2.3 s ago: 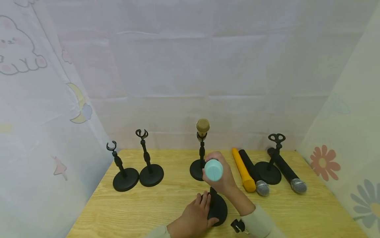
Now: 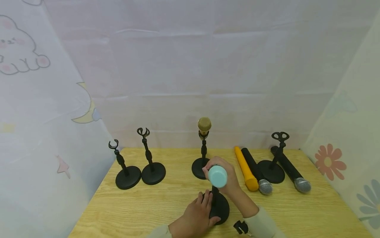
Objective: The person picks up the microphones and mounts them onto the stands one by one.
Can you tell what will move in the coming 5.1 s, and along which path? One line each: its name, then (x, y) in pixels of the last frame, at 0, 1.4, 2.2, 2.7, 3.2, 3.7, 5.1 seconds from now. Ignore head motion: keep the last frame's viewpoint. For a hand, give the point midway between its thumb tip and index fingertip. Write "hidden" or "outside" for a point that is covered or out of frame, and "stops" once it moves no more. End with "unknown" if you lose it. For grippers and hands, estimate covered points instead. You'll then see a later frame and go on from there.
light blue microphone: (217, 175) (218, 174) (218, 174) (217, 174) (213, 171) (208, 168) (185, 157)
black microphone stand: (216, 198) (216, 198) (215, 198) (214, 198) (211, 195) (207, 191) (189, 180)
left hand: (221, 208) (217, 208) (216, 208) (216, 209) (214, 206) (209, 203) (193, 193)
right hand: (208, 171) (228, 173) (222, 200) (220, 211) (217, 207) (212, 204) (196, 192)

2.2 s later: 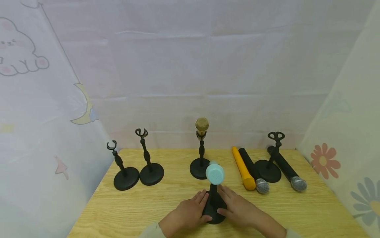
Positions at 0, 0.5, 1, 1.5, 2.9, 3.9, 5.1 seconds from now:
light blue microphone: (215, 173) (214, 174) (211, 171) (205, 167) (183, 157) (175, 152) (171, 144)
black microphone stand: (213, 197) (212, 197) (209, 194) (205, 191) (187, 180) (181, 175) (176, 168)
left hand: (214, 208) (214, 208) (212, 206) (207, 203) (191, 193) (185, 189) (180, 181)
right hand: (220, 199) (218, 210) (214, 206) (210, 203) (194, 192) (188, 187) (182, 180)

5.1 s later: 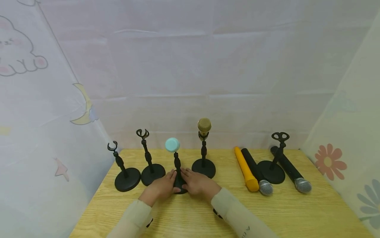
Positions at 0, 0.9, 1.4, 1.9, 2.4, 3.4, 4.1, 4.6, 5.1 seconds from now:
light blue microphone: (173, 145) (171, 140) (170, 137) stops
black microphone stand: (178, 169) (177, 164) (176, 160) stops
left hand: (182, 182) (181, 177) (180, 173) (180, 173) (174, 180) (156, 180) (153, 175) (155, 175) (156, 174)
right hand: (184, 181) (182, 175) (182, 172) (183, 173) (191, 177) (234, 168) (249, 166) (248, 169) (242, 173)

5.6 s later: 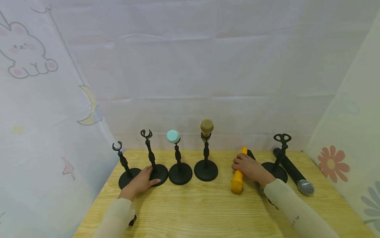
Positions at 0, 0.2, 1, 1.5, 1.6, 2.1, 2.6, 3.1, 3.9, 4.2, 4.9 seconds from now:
orange microphone: (240, 172) (238, 171) (238, 167) (238, 168) (238, 168) (238, 169) (237, 170) (236, 170) (234, 169) stops
black microphone stand: (153, 160) (152, 160) (152, 163) (152, 167) (152, 169) (155, 174) (159, 177) (166, 182) (180, 188) (182, 189) (191, 192)
left hand: (159, 174) (159, 174) (159, 179) (159, 184) (160, 185) (163, 191) (166, 194) (174, 201) (186, 207) (189, 208) (197, 211)

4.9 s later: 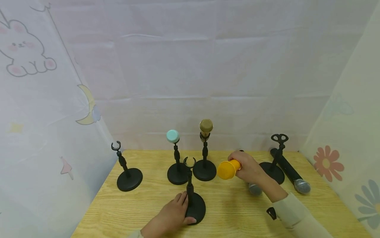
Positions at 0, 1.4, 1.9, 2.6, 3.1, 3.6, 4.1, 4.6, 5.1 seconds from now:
orange microphone: (232, 167) (232, 166) (232, 164) (232, 161) (233, 158) (232, 156) (227, 159) (228, 161) (225, 164)
black microphone stand: (190, 192) (203, 194) (206, 194) (210, 196) (212, 196) (213, 196) stops
left hand: (196, 210) (209, 213) (211, 213) (215, 214) (217, 214) (218, 215) stops
right hand: (233, 168) (231, 165) (230, 164) (225, 160) (224, 158) (220, 158) (214, 159) stops

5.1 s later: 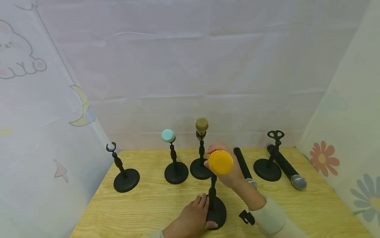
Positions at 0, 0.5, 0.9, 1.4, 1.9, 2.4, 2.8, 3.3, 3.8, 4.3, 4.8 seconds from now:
orange microphone: (220, 163) (222, 163) (223, 162) (220, 166) (219, 171) (220, 174) (220, 174) (221, 169) stops
right hand: (210, 158) (208, 160) (208, 159) (210, 161) (209, 162) (209, 163) (209, 162) (209, 164) stops

